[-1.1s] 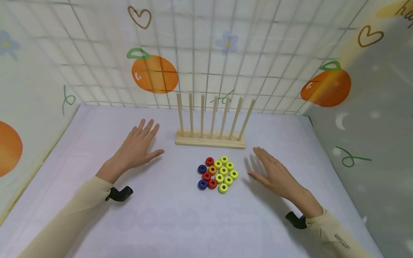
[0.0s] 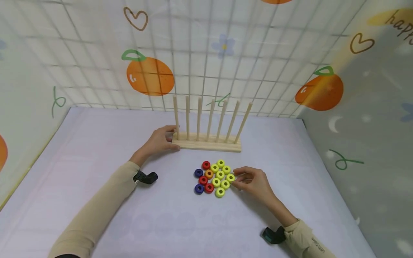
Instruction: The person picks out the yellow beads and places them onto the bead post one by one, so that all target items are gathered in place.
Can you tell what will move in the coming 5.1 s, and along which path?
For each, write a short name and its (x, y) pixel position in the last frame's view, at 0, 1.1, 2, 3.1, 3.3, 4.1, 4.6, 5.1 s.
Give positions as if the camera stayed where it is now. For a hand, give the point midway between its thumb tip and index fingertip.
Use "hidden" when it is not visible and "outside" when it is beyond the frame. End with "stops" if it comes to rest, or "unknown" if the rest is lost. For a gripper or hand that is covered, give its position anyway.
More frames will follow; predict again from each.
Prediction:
yellow ring bead: (230, 178) (230, 178) (246, 164) (249, 132) (250, 125) (245, 102) (241, 100) (239, 100)
right hand: (231, 178) (229, 179) (244, 165) (248, 135) (249, 128) (244, 105) (239, 101) (238, 101)

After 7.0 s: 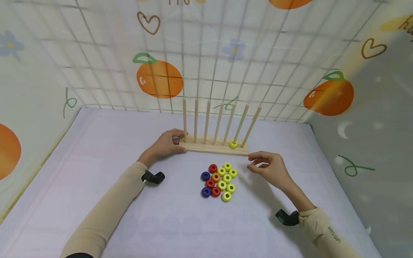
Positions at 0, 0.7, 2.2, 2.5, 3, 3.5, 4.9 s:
yellow ring bead: (233, 173) (233, 173) (234, 172) (237, 170) (244, 162) (252, 151) (259, 123)
right hand: (246, 162) (234, 175) (232, 172) (236, 170) (243, 162) (251, 151) (259, 125)

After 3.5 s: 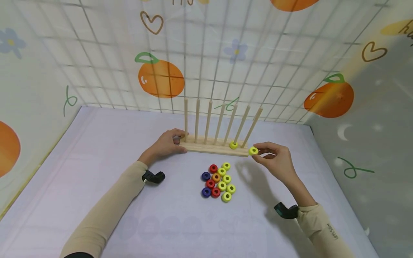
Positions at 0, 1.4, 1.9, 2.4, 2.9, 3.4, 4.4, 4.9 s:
yellow ring bead: (253, 151) (261, 124) (259, 116) (252, 109) (250, 105) (249, 106) (234, 143) (234, 143)
right hand: (251, 152) (260, 126) (257, 118) (252, 110) (249, 106) (249, 107) (248, 108) (251, 113)

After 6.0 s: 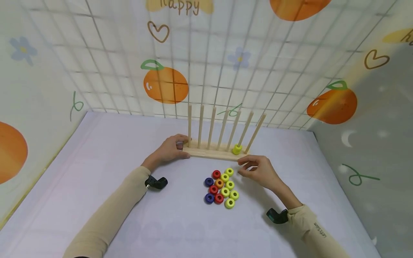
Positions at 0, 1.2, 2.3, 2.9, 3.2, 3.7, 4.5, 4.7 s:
yellow ring bead: (229, 172) (228, 171) (240, 167) (250, 157) (253, 153) (256, 147) (258, 132) (259, 128)
right hand: (236, 167) (226, 172) (238, 166) (248, 158) (251, 154) (253, 147) (256, 134) (257, 130)

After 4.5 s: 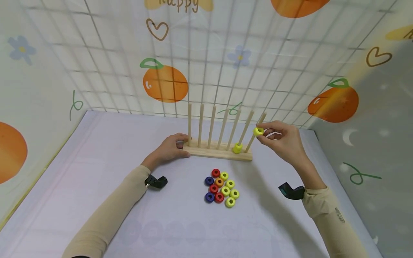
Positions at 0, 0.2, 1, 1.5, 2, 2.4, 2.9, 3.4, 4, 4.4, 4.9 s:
yellow ring bead: (258, 131) (260, 127) (258, 111) (254, 109) (239, 143) stops
right hand: (256, 133) (257, 129) (256, 112) (252, 110) (250, 112) (252, 118) (250, 137) (252, 158) (244, 183) (238, 191) (235, 194)

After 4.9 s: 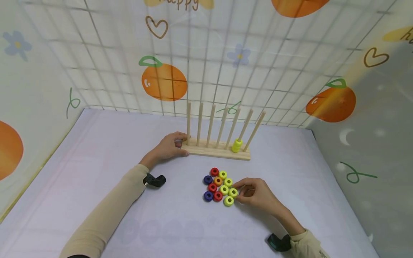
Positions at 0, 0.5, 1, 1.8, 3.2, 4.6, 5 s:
yellow ring bead: (233, 193) (232, 193) (233, 193) (243, 185) (256, 155) (256, 125) (253, 115)
right hand: (233, 193) (230, 194) (231, 194) (241, 184) (254, 156) (254, 126) (252, 117)

